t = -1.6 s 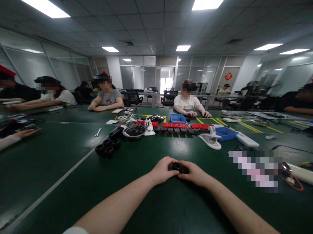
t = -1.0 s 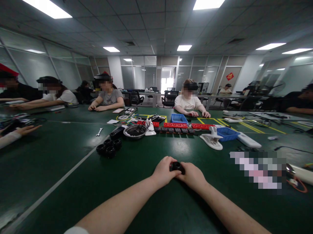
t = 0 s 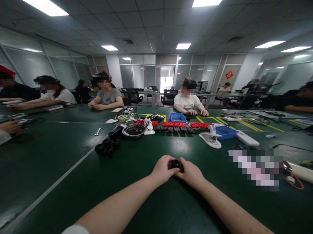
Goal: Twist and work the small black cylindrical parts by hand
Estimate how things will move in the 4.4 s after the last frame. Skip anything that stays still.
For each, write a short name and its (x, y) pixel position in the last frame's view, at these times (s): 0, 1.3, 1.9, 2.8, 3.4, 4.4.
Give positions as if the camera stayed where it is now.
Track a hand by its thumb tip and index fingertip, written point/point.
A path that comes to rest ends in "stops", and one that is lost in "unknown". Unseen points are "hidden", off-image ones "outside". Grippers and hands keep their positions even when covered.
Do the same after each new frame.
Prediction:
right hand: (175, 172)/(178, 167) (179, 176)/(178, 171) (178, 178)/(177, 168) (179, 176)/(178, 172) (175, 172)/(179, 170) (178, 177)/(176, 169)

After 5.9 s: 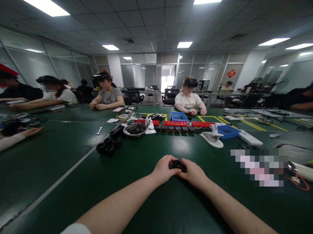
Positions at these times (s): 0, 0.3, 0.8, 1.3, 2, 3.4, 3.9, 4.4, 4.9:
right hand: (177, 172)/(182, 170) (179, 175)/(176, 164) (177, 173)/(182, 169) (182, 175)/(178, 168) (178, 174)/(179, 165) (180, 176)/(178, 169) (179, 175)/(178, 168) stops

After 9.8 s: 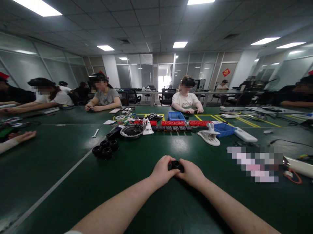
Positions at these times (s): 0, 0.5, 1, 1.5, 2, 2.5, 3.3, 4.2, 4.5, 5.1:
right hand: (176, 172)/(180, 169) (178, 175)/(175, 168) (175, 170)/(176, 162) (177, 168)/(175, 160) (176, 173)/(179, 167) (182, 175)/(178, 169) (179, 177)/(175, 166) (180, 175)/(177, 168) (177, 175)/(180, 170) (179, 175)/(180, 171)

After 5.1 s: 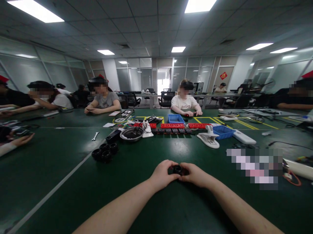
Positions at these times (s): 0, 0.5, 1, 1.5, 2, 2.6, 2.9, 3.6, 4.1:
right hand: (179, 179)/(180, 174) (177, 178)/(176, 165) (177, 175)/(180, 172) (179, 176)/(174, 167) (175, 177)/(175, 165) (177, 174)/(180, 170) (177, 177)/(174, 164) (176, 177)/(177, 167) (178, 177)/(179, 173)

